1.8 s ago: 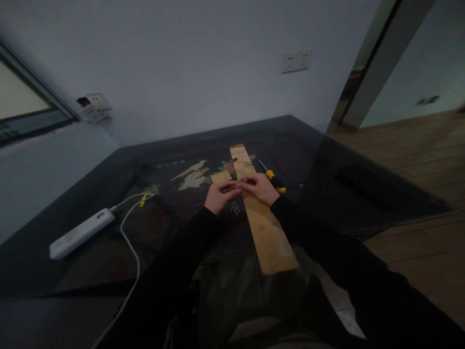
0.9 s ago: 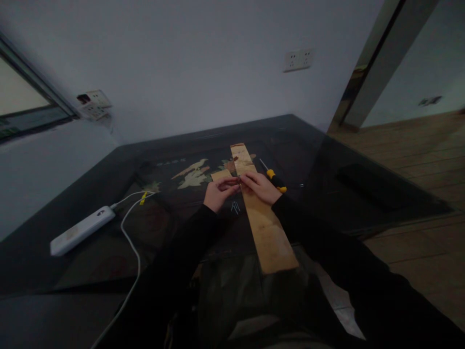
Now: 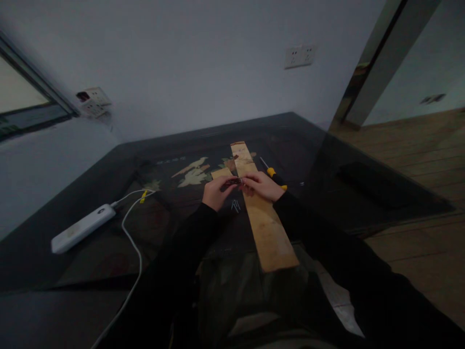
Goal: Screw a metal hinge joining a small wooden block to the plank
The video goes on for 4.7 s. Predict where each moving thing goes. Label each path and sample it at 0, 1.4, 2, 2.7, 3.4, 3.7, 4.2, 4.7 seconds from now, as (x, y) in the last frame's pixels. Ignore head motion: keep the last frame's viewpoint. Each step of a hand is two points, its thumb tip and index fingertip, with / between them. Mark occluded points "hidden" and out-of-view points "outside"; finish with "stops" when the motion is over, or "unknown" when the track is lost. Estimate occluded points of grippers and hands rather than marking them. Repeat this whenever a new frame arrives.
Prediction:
left hand: (236, 186)/(237, 178) (239, 182)/(239, 179) (238, 183)/(235, 184) (238, 185)/(238, 191) (241, 185)/(235, 184) (240, 184)/(235, 183) (242, 186)/(238, 179) (240, 185)/(238, 184)

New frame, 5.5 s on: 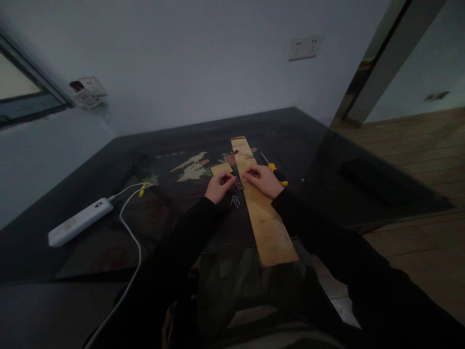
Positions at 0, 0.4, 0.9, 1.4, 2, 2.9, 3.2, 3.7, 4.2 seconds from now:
left hand: (238, 178)/(234, 181) (238, 173)/(236, 177) (241, 174)/(237, 177) (242, 173)/(238, 181) (241, 174)/(238, 181) (241, 175)/(237, 173) (242, 175)/(240, 174) (241, 174)/(242, 173) unknown
right hand: (243, 176)/(244, 179) (246, 173)/(247, 176) (250, 171)/(250, 173) (240, 188)/(243, 189) (237, 195)/(239, 193) unknown

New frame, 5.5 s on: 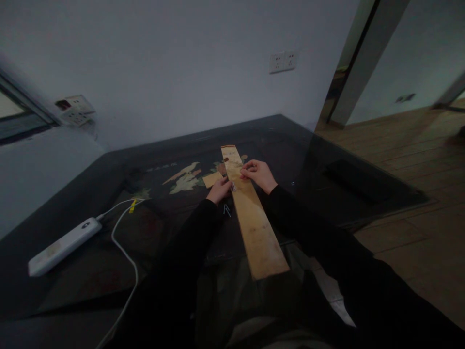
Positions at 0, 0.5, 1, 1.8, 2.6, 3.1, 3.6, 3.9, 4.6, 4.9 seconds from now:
yellow and black screwdriver: (261, 174) (261, 174) (261, 174) (261, 174) (261, 174) (262, 167) (263, 153) (265, 161) (257, 161) (239, 152)
right hand: (240, 172)/(243, 170) (232, 176)/(234, 175) (232, 180)/(232, 179) (233, 180)/(228, 178) (260, 187)/(261, 170) (265, 173)/(263, 164) (278, 148)/(286, 146) (279, 149)/(284, 148) (267, 148)/(274, 144) (235, 141)/(238, 132)

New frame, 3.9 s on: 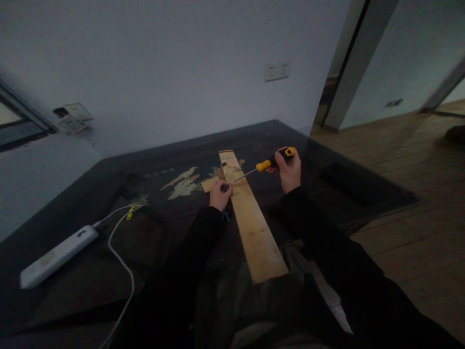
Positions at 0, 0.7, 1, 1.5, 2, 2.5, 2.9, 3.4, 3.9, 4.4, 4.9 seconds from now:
yellow and black screwdriver: (262, 166) (254, 166) (237, 158) (228, 154) (230, 154) stops
right hand: (275, 153)/(280, 153) (263, 153)/(270, 149) (233, 147)/(235, 138) (228, 146)/(218, 132) (229, 142)/(220, 130) (227, 142)/(224, 131) (224, 137)/(226, 132) (221, 133)/(224, 132) (224, 130)/(228, 132) (224, 135)/(227, 132) (227, 133)/(225, 130)

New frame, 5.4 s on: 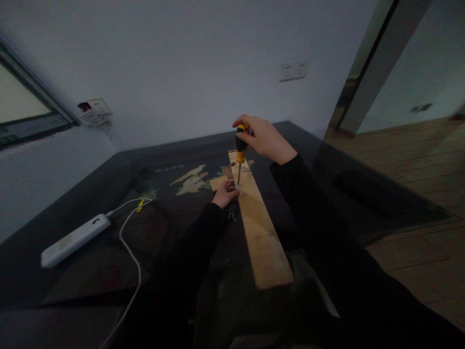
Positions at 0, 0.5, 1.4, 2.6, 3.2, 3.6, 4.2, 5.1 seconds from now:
right hand: (238, 135)/(232, 128) (234, 135)/(229, 131) (232, 141)/(232, 135) (232, 140)/(230, 134) (236, 137)/(232, 132) (231, 136)/(236, 136) stops

